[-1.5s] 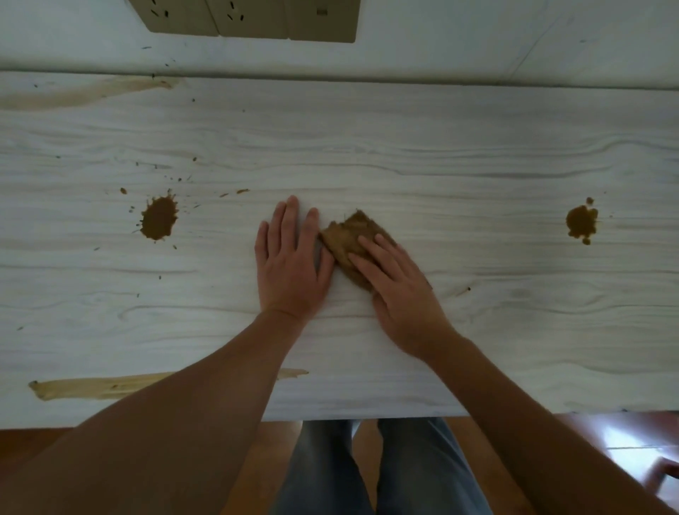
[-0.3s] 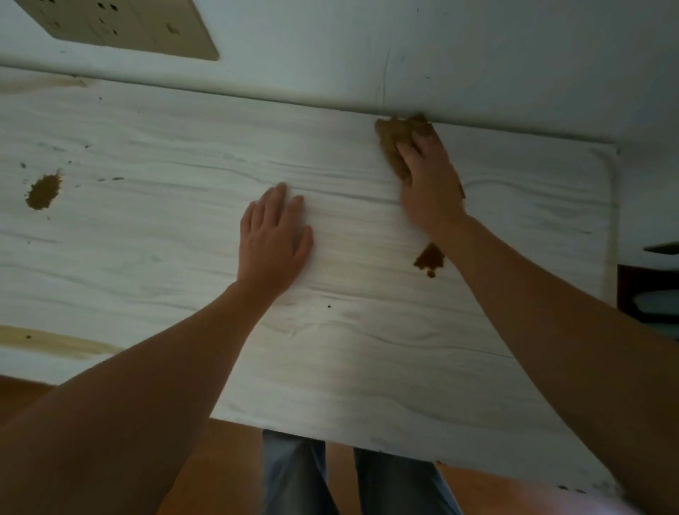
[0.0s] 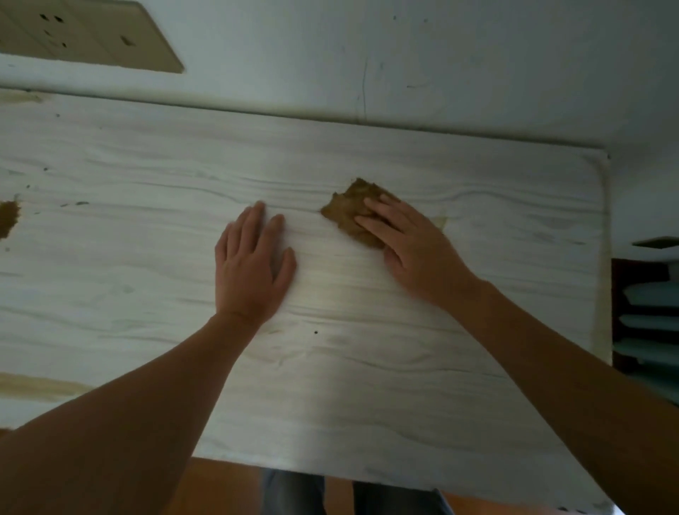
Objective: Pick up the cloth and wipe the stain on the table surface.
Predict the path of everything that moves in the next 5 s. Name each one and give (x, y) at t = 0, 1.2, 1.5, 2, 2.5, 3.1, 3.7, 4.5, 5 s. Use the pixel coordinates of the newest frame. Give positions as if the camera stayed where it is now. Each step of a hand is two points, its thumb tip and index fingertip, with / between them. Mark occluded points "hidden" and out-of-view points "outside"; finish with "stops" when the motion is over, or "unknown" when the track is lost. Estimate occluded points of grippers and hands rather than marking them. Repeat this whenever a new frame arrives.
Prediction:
brown cloth: (359, 211) (434, 222) (546, 159) (580, 166) (544, 181) (415, 289) (380, 274) (343, 327) (477, 241)
right hand: (390, 247)/(365, 218) (453, 261)/(436, 229) (530, 194)/(544, 161) (574, 200)/(582, 168) (553, 221)/(552, 187) (439, 333)/(418, 297) (394, 324)/(382, 283) (357, 374)/(345, 334) (440, 273)/(467, 241)

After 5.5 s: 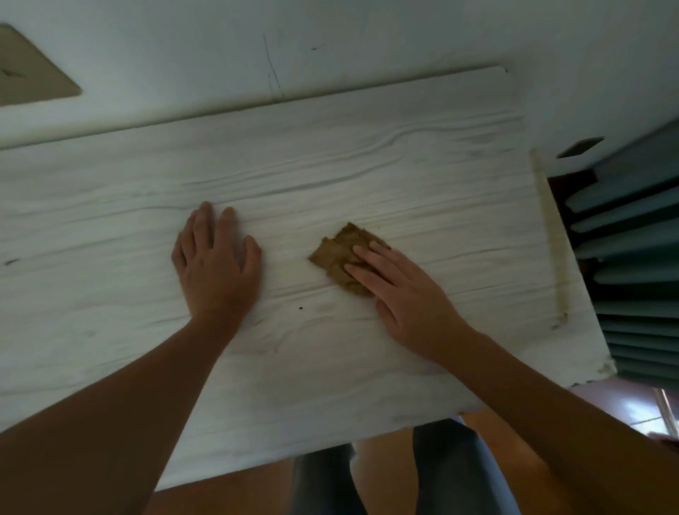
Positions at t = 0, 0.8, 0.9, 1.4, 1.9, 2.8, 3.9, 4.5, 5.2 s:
brown cloth: (347, 257) (465, 104) (469, 105) (491, 117) (486, 87) (526, 225) (518, 271) (478, 82) (510, 168)
left hand: (247, 241)/(226, 213) (440, 263)/(417, 233) stops
right hand: (379, 290)/(353, 263) (494, 129)/(467, 112) (496, 133)/(470, 113) (515, 141)/(493, 122) (504, 116)/(485, 97) (550, 254)/(530, 225) (547, 304)/(526, 274) (498, 109)/(479, 88) (528, 205)/(512, 177)

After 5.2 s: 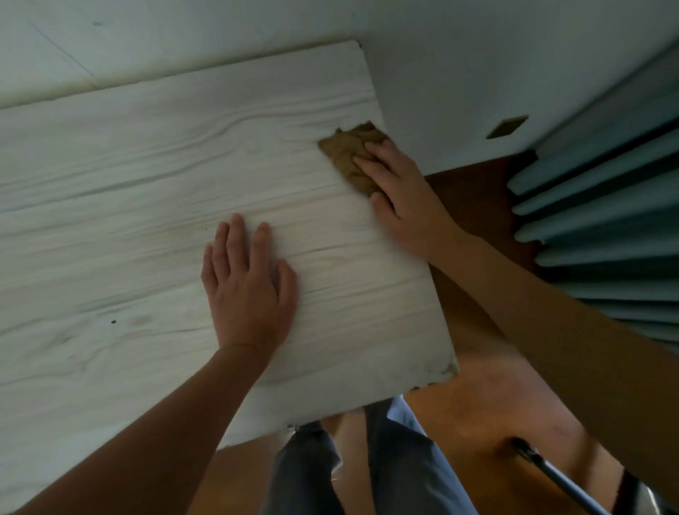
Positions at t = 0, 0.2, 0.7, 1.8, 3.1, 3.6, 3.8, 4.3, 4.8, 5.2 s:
brown cloth: (354, 154) (374, 237) (371, 352) (131, 344) (64, 454) (230, 220) (224, 180) (150, 274) (81, 458) outside
left hand: (278, 262)/(257, 227) (279, 264)/(258, 227) (263, 282)/(253, 252) outside outside (45, 394)/(38, 353) (48, 392)/(34, 354) (48, 392)/(34, 353) outside outside
right hand: (376, 195)/(362, 164) (393, 279)/(382, 242) (364, 399)/(367, 353) (111, 379)/(129, 331) (109, 477)/(56, 469) (242, 259)/(238, 220) (227, 219)/(227, 178) (167, 315)/(155, 279) (94, 498)/(89, 468) outside

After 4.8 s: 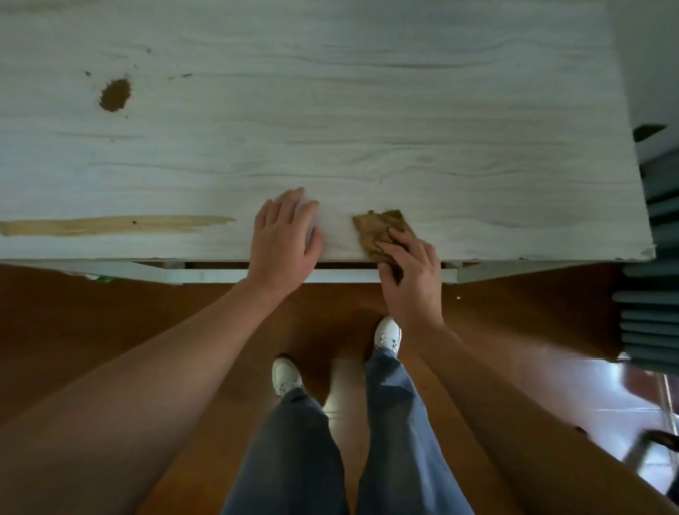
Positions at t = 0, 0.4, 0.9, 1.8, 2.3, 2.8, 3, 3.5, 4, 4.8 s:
brown cloth: (382, 234) (244, 255) (237, 192) (154, 197) (59, 213) (19, 185) (35, 204) outside (33, 181) (48, 188)
left hand: (315, 230)/(310, 210) (121, 267)/(120, 246) (41, 262)/(37, 244) outside outside outside outside outside stops
right hand: (384, 263)/(380, 244) (253, 261)/(251, 242) (232, 226)/(243, 195) (141, 231)/(157, 198) (71, 242)/(67, 212) (33, 217)/(29, 187) (51, 234)/(47, 206) (13, 183)/(5, 156) (57, 203)/(40, 181) (54, 219)/(56, 189)

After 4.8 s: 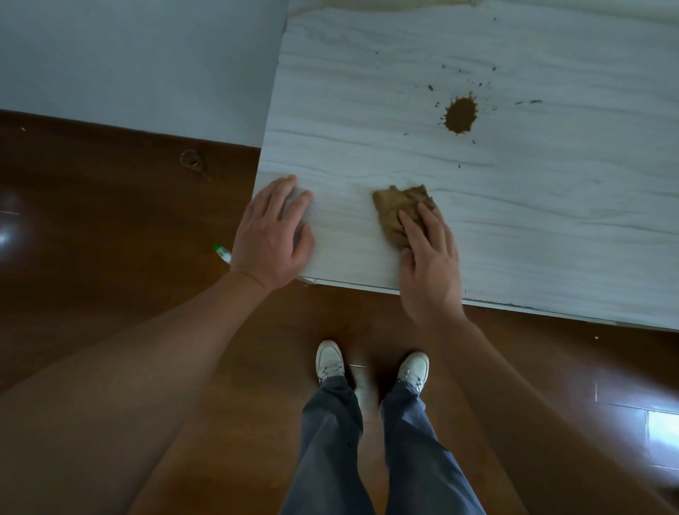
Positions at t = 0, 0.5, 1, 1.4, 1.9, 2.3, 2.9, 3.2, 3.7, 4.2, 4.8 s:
brown cloth: (403, 213) (427, 246) (465, 196) (538, 120) (471, 54) (517, 20) (482, 32) (431, 1) (482, 37) (457, 132) (468, 133)
left hand: (304, 222)/(303, 192) (306, 224)/(303, 193) (369, 191)/(358, 159) (389, 169)/(373, 142) stops
right hand: (409, 249)/(406, 214) (446, 282)/(435, 249) (470, 230)/(467, 195) (536, 151)/(540, 120) (480, 88)/(473, 58) (524, 51)/(521, 21) (502, 58)/(489, 30) (446, 28)/outside (506, 65)/(488, 38) (492, 155)/(467, 132) (498, 160)/(477, 136)

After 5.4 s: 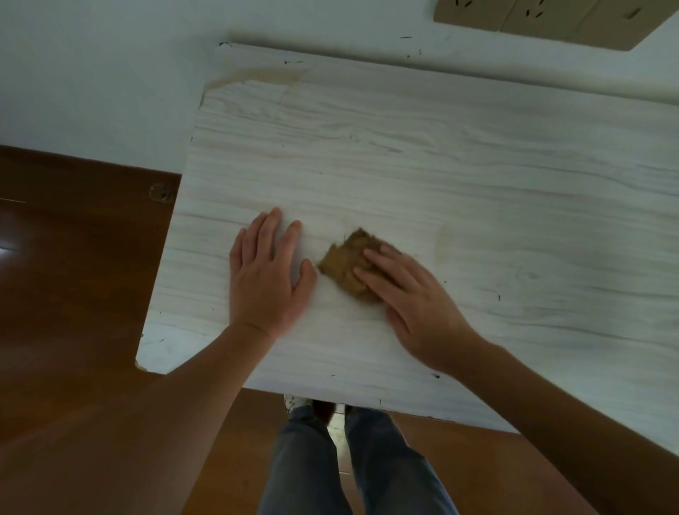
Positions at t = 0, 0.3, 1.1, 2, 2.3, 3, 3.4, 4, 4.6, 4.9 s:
brown cloth: (355, 264) (362, 279) (432, 195) (372, 293) (404, 250) (481, 246) (479, 233) (358, 250) (375, 265) (386, 255)
left hand: (303, 259)/(290, 222) (303, 259)/(291, 223) (303, 259)/(290, 223) (282, 297)/(281, 260) stops
right hand: (387, 300)/(362, 269) (390, 314)/(367, 283) (442, 233)/(439, 198) (381, 333)/(386, 295) (391, 285)/(406, 251) (474, 288)/(483, 251) (486, 274)/(490, 234) (389, 287)/(373, 252) (407, 303)/(387, 268) (392, 296)/(392, 260)

